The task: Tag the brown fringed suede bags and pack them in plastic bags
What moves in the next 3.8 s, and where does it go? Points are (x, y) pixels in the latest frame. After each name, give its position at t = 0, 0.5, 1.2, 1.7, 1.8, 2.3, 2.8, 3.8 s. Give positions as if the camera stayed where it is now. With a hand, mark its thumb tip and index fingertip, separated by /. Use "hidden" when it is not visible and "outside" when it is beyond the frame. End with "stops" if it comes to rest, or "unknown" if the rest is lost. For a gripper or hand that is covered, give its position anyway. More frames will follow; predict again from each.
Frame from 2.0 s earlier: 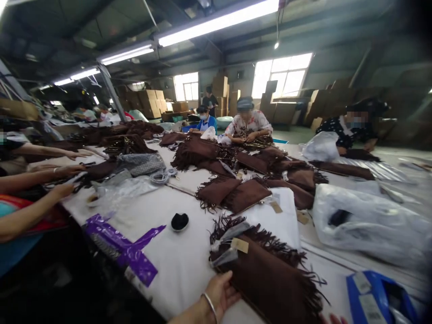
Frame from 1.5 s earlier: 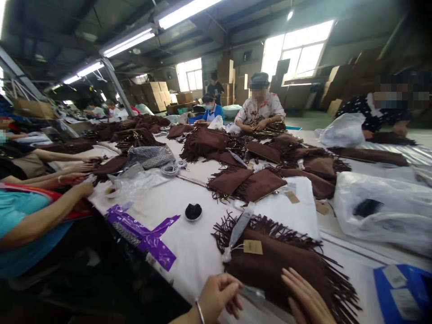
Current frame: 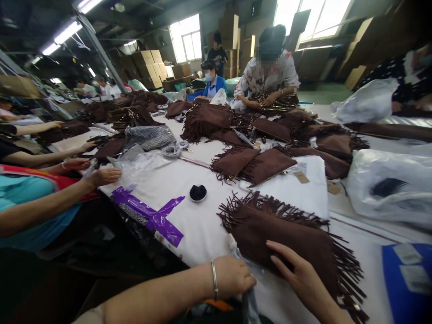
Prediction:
left hand: (248, 287)/(253, 283) (240, 269)/(245, 254) (225, 249)/(223, 243) (226, 251)/(224, 249) (228, 257)/(226, 251) (225, 253)/(222, 251) (224, 246)/(223, 245) (231, 259)/(223, 267)
right hand: (275, 261)/(268, 247) (257, 281)/(253, 253) (252, 269)/(245, 257) (246, 258)/(245, 264) (245, 256)/(244, 264) (242, 266)/(237, 259) (246, 262)/(241, 256) (241, 292)/(237, 278)

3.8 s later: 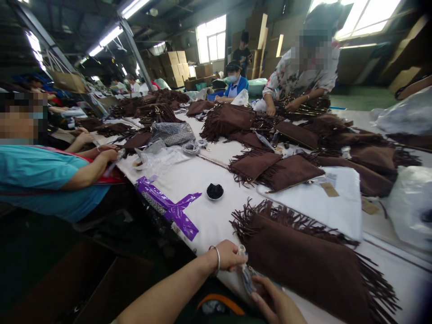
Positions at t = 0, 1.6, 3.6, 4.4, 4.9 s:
brown fringed suede bag: (304, 263) (311, 265) (293, 258) (302, 263) (301, 266)
left hand: (247, 263)/(238, 269) (279, 266)/(271, 245) (246, 227)/(255, 230) (269, 241)/(272, 230) (260, 237)/(269, 228)

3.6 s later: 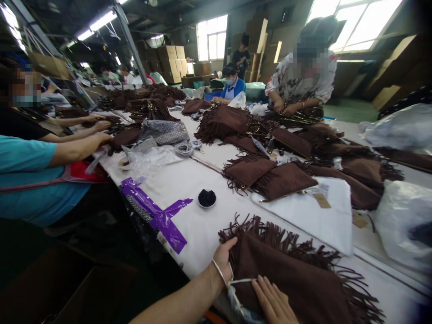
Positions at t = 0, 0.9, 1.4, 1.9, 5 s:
brown fringed suede bag: (287, 279) (296, 286) (295, 287) (294, 281) (315, 297)
left hand: (239, 242)/(248, 245) (263, 261)/(266, 248) (253, 253)/(262, 243) (248, 242)/(259, 234) (286, 276)/(297, 268)
right hand: (268, 310)/(254, 286) (289, 305)/(285, 279) (288, 303)/(284, 278) (287, 301)/(283, 278) (390, 323)/(354, 285)

